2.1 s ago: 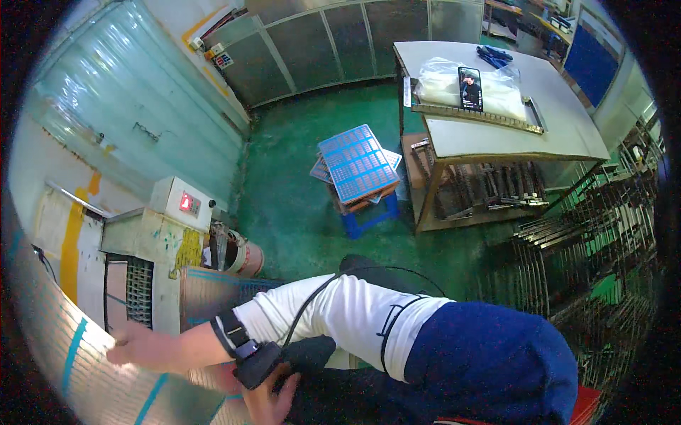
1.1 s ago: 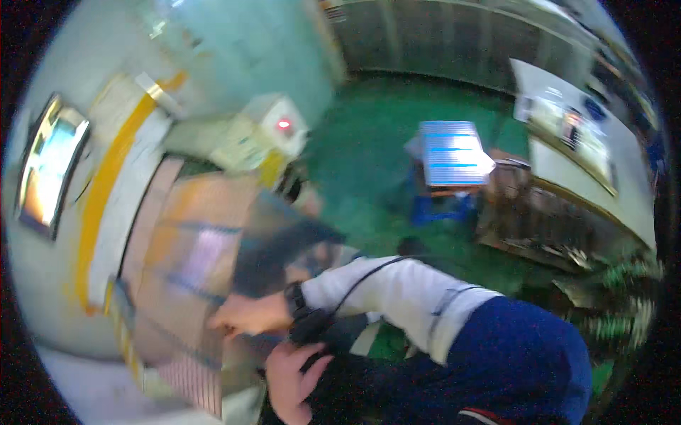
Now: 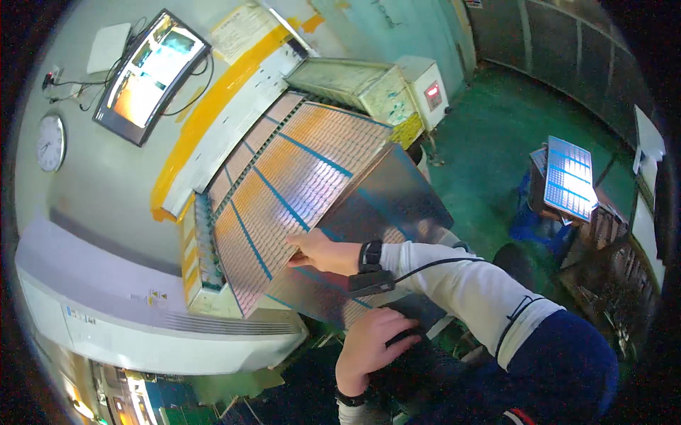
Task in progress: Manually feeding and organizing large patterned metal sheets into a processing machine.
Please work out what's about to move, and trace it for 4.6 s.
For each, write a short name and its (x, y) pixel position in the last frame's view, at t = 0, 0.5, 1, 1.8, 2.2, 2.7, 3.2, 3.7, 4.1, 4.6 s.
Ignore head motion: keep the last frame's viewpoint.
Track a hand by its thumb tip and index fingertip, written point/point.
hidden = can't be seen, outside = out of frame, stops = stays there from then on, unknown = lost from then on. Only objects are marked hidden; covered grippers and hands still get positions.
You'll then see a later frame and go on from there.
copper patterned sheet with blue stripes: (283, 202) (284, 171) stops
copper patterned sheet with blue stripes: (364, 232) (364, 232) (364, 232) (366, 237) (362, 235) (362, 237) (363, 232) (377, 241) (375, 234) (371, 243)
left hand: (415, 338)/(413, 324) (383, 319)/(382, 308) (411, 309)/(409, 304) (367, 307)/(386, 312) (325, 236)/(337, 250) (305, 246)/(319, 258) (317, 238)/(328, 246) (336, 232)/(348, 245) (353, 237)/(361, 251) (423, 301)/(416, 297)
right hand: (289, 238)/(287, 243) (312, 264)/(309, 263) (385, 213)/(379, 224) (413, 174)/(413, 174) (399, 172)/(398, 162) (401, 167)/(401, 159) (399, 168)/(404, 163) (402, 203)/(399, 196) (342, 277)/(345, 272) (343, 303)/(341, 296)

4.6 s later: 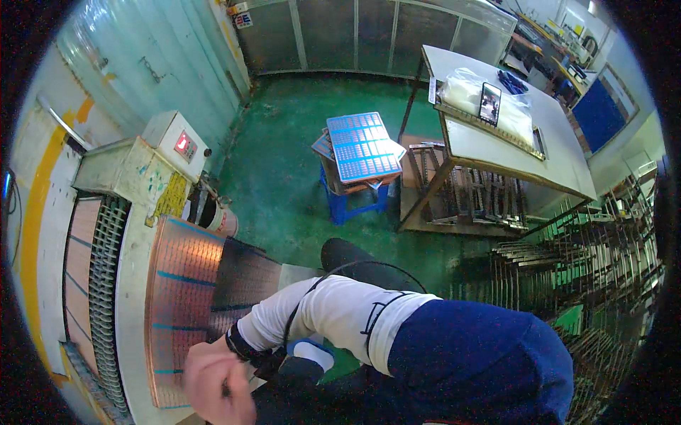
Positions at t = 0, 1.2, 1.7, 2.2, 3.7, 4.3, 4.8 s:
copper patterned sheet with blue stripes: (202, 313) (117, 323) (126, 317) (108, 339) (94, 307) stops
copper patterned sheet with blue stripes: hidden (209, 295) (209, 295) (209, 295) (199, 309) (199, 313) (205, 318)
left hand: (236, 366)/(230, 365) (314, 400)/(309, 381) (315, 400)/(309, 381) (308, 399)/(303, 377) (310, 387)/(302, 362) (312, 383)/(306, 358) (306, 390)/(299, 362)
right hand: (213, 382)/(208, 377) (168, 354)/(164, 350) (174, 368)/(171, 361) (145, 338)/(143, 338) (177, 235)/(178, 230) (191, 228)/(184, 215) (169, 223)/(176, 214)

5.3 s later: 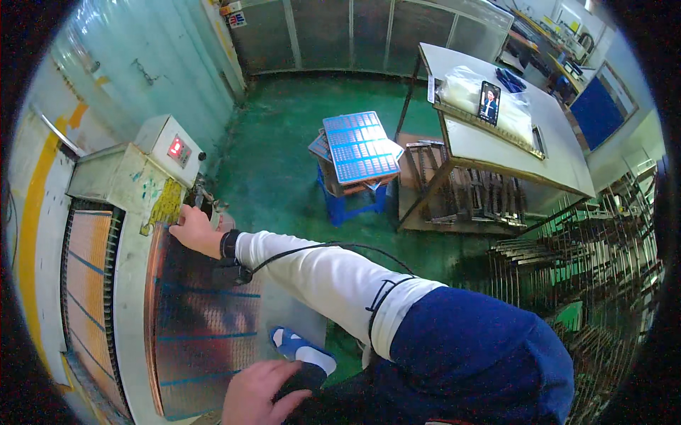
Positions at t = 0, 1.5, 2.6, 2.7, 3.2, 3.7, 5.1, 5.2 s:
copper patterned sheet with blue stripes: (202, 319) (202, 316) (210, 323) (214, 321) (221, 321) (227, 318) (67, 293) (63, 290)
right hand: (176, 229)/(184, 218) (184, 228)/(192, 219) (193, 228)/(203, 227) (192, 230)/(203, 228) (205, 234)/(216, 233) (206, 234)/(217, 234) (304, 251)/(310, 258) (308, 247)/(314, 254)

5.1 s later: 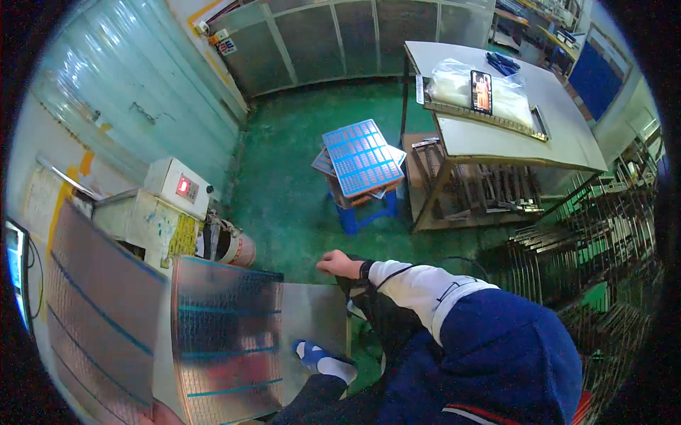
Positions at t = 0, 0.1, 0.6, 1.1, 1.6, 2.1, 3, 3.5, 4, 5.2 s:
copper patterned sheet with blue stripes: (98, 324) (94, 321) (124, 370) (124, 359) (121, 352) (98, 316) stops
left hand: (141, 408)/(138, 401) (144, 393)/(143, 391) (153, 387)/(153, 384) (155, 381)/(156, 378) (147, 379)/(157, 377) (174, 360)/(171, 358) (185, 358)/(173, 355) (186, 357)/(175, 354) (185, 356)/(174, 354) (187, 352)/(186, 359)

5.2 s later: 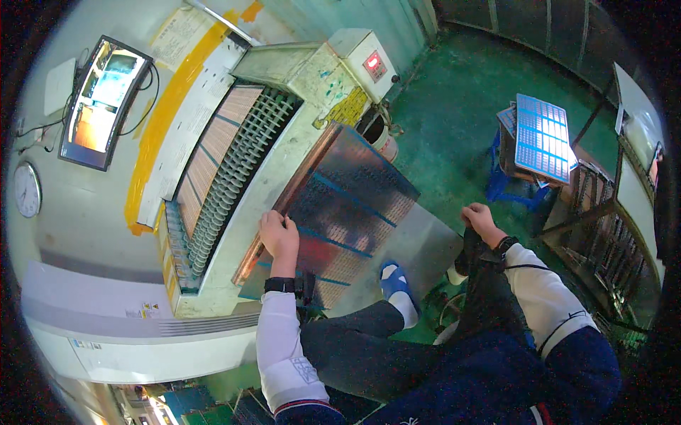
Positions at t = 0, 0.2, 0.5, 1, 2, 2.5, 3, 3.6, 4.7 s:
copper patterned sheet with blue stripes: (330, 218) (330, 217) (338, 222) (341, 220) (341, 221) (300, 143) (192, 151) (210, 198) (219, 149)
left hand: (286, 217)/(281, 222) (298, 212)/(285, 225) (302, 213)/(288, 232) (300, 213)/(285, 227) (299, 242)/(299, 232) (238, 211)/(242, 206) (205, 223)/(206, 217) (226, 221)/(230, 221) (278, 216)/(274, 214)
right hand: (464, 209)/(466, 217) (458, 204)/(461, 211) (386, 156)/(386, 144) (384, 161)/(380, 142) (463, 219)/(462, 216) (465, 220)/(467, 220) (464, 221)/(468, 222) stops

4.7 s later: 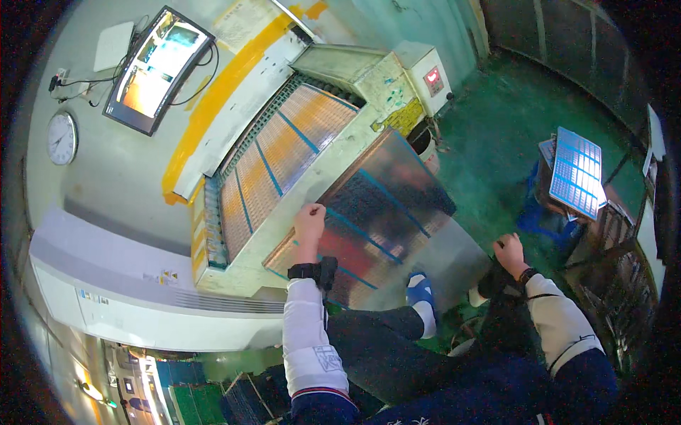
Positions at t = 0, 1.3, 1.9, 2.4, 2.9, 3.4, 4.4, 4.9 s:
copper patterned sheet with blue stripes: (367, 218) (380, 222) (383, 220) (384, 220) (382, 220) (384, 220) (395, 220) (385, 191)
left hand: (323, 207)/(319, 205) (321, 215)/(316, 206) (318, 216)/(312, 208) (319, 216)/(313, 207) (318, 217)/(310, 207) (317, 215)/(311, 210) (334, 235)/(330, 225) (317, 226)/(317, 214)
right hand: (496, 244)/(501, 247) (491, 245)/(495, 247) (397, 153)/(406, 141) (395, 154)/(397, 141) (390, 154)/(391, 147) (401, 145)/(402, 140) (413, 141)/(425, 148) (483, 211)/(489, 222)

